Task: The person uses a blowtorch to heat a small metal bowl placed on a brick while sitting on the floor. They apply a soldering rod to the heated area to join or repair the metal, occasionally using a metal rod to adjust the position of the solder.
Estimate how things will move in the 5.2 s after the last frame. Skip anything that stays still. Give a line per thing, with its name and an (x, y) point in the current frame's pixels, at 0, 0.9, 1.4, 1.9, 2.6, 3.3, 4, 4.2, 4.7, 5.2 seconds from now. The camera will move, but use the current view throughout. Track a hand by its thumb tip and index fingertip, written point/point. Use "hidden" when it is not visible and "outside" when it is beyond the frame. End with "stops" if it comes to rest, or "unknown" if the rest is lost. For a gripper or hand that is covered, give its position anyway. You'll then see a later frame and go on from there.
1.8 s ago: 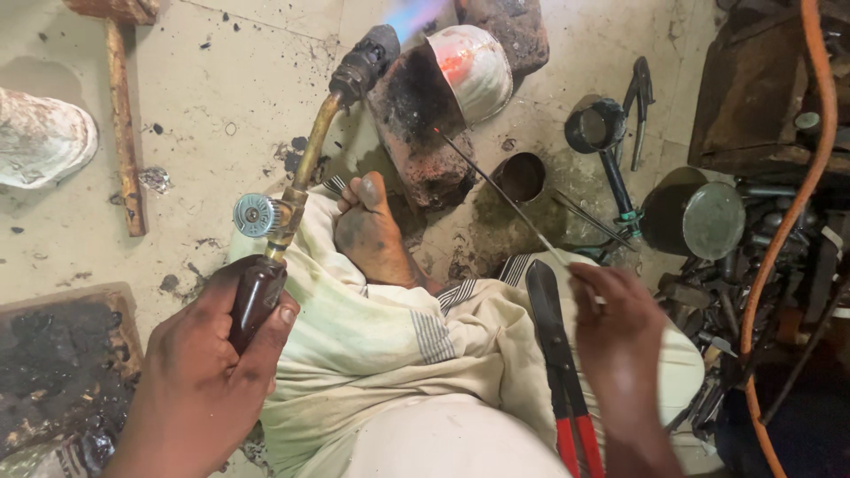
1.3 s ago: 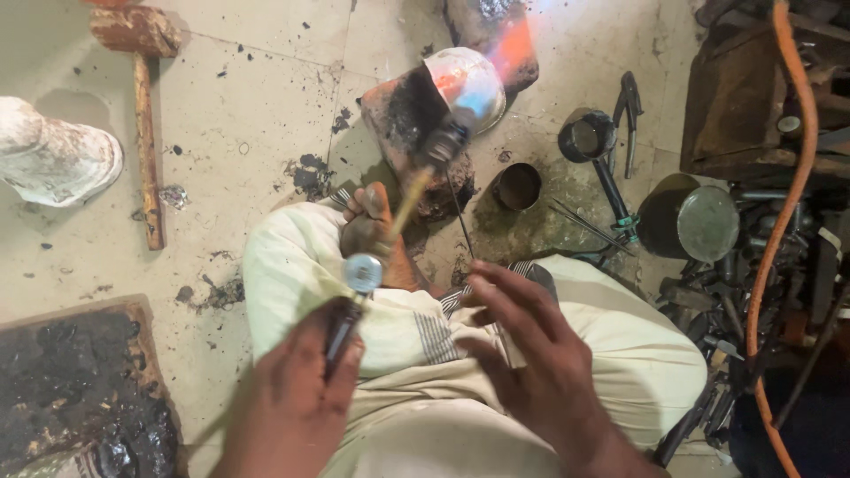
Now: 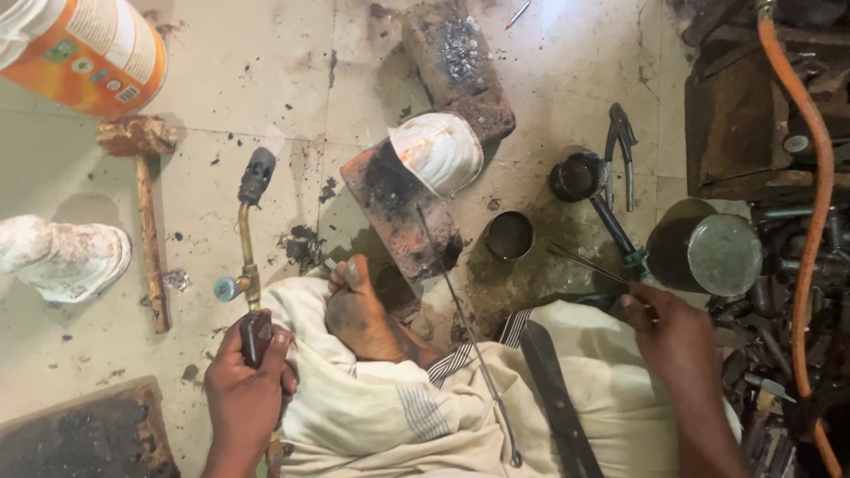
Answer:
brass blowtorch: (251, 276) (250, 271) (267, 259) (299, 223) (350, 200) (352, 238) (357, 256) (356, 257) (349, 266) (347, 271)
metal tweezers: (591, 266) (595, 257) (576, 245) (535, 185) (514, 181) (514, 170) (520, 151) (519, 151) (526, 146) (541, 144)
left hand: (285, 334)/(276, 318) (285, 330)/(275, 318) (296, 316)/(292, 311) (315, 290)/(313, 292) (358, 266)/(350, 267) (351, 305)/(339, 301) (349, 322)/(335, 315) (346, 324)/(332, 319) (338, 333)/(326, 328) (334, 341)/(324, 331)
right hand: (621, 301)/(628, 285) (627, 266)/(626, 254) (602, 261)/(593, 246) (556, 209)/(551, 196) (528, 194)/(521, 192) (530, 187)/(525, 180) (537, 170)/(531, 165) (537, 171)/(533, 163) (542, 165)/(539, 150) (554, 163)/(551, 150)

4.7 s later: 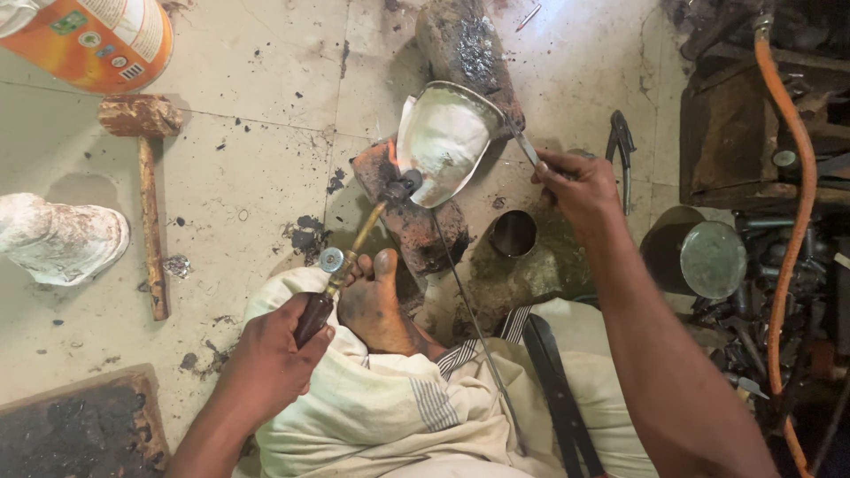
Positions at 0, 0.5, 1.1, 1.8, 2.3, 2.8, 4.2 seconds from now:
brass blowtorch: (349, 259) (348, 264) (294, 245) (360, 211) (384, 218) (299, 238) (274, 249)
white bowl-shaped metal piece: (446, 141) (447, 144) (447, 144) (447, 144) (467, 160) stops
metal tweezers: (527, 149) (543, 148) (549, 192) (513, 189) (516, 209) (597, 247) (548, 286)
left hand: (336, 326)/(323, 321) (333, 333)/(321, 324) (310, 312)/(311, 302) (354, 279)/(347, 277) (368, 282)/(354, 284) (309, 310)/(311, 297) (293, 311)/(288, 299)
right hand: (539, 169)/(536, 154) (551, 167)/(548, 155) (569, 219)/(573, 199) (524, 210)/(524, 200) (528, 227)/(526, 220) (616, 275)/(619, 257) (570, 295)/(565, 287)

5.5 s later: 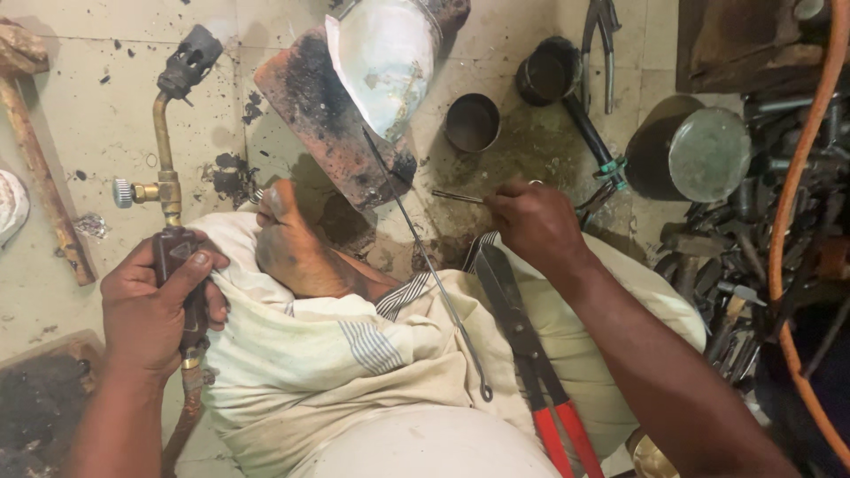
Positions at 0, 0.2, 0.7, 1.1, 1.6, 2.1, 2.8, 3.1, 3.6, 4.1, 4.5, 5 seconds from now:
brass blowtorch: (169, 190) (173, 188) (182, 185) (186, 185) (188, 189) (192, 188) (189, 189) (189, 190) (186, 190) stops
metal tweezers: (465, 198) (500, 141) (502, 115) (432, 79) (430, 89) (433, 88) stops
left hand: (207, 256)/(204, 241) (209, 255)/(209, 244) (217, 253)/(220, 251) (221, 253)/(223, 246) (221, 256)/(225, 253) (224, 257)/(229, 256) (224, 257)/(227, 255) (222, 258)/(225, 255) stops
right hand: (499, 210)/(487, 201) (531, 163)/(521, 155) (533, 130)/(525, 112) (474, 91)/(470, 88) (478, 92)/(468, 88) (477, 91)/(470, 88) (479, 95)/(470, 92) (481, 94)/(470, 89) (481, 94)/(473, 87) (483, 95)/(473, 92) (489, 99)/(477, 93) (485, 90)/(475, 86)

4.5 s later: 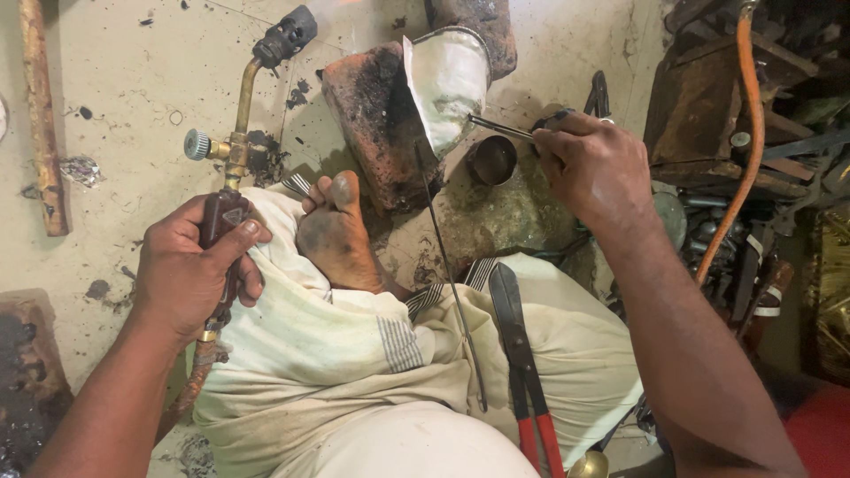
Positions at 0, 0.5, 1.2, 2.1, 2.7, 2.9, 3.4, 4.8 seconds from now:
metal tweezers: (505, 129) (504, 126) (478, 175) (474, 180) (484, 181) (586, 144) (583, 148) (500, 116)
right hand: (546, 146)/(537, 138) (546, 138)/(538, 132) (502, 198)/(496, 198) (492, 201)/(487, 203) (507, 198)/(504, 193) (596, 170)/(603, 159) (594, 162)/(599, 152) (534, 141)/(532, 127)

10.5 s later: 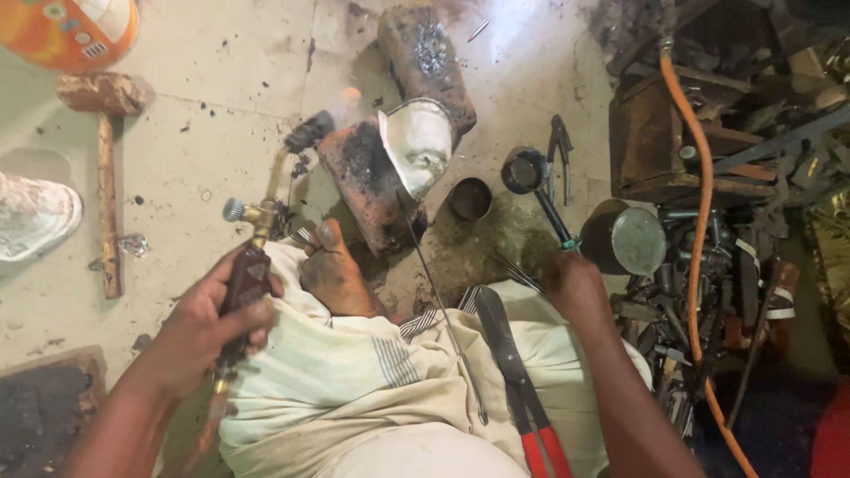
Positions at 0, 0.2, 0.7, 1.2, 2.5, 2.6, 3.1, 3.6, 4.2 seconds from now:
brass blowtorch: (267, 216) (340, 202) (402, 230) (406, 233) (398, 244) (397, 244) (396, 245) (394, 244) (382, 260)
metal tweezers: (518, 272) (535, 279) (658, 332) stops
left hand: (266, 303)/(271, 248) (317, 308)/(308, 231) (372, 339)/(363, 285) (368, 344)/(360, 292) (357, 353)/(353, 303) (356, 352)/(352, 305) (354, 354)/(349, 302) (349, 357)/(345, 302) (351, 358)/(352, 299)
right hand: (543, 264)/(545, 253) (480, 234)/(479, 199) (378, 240)/(389, 224) (381, 259)/(388, 233) (370, 250)/(381, 233) (374, 252)/(382, 233) (372, 264)/(376, 242) (371, 265)/(377, 246) (451, 248)/(462, 212)

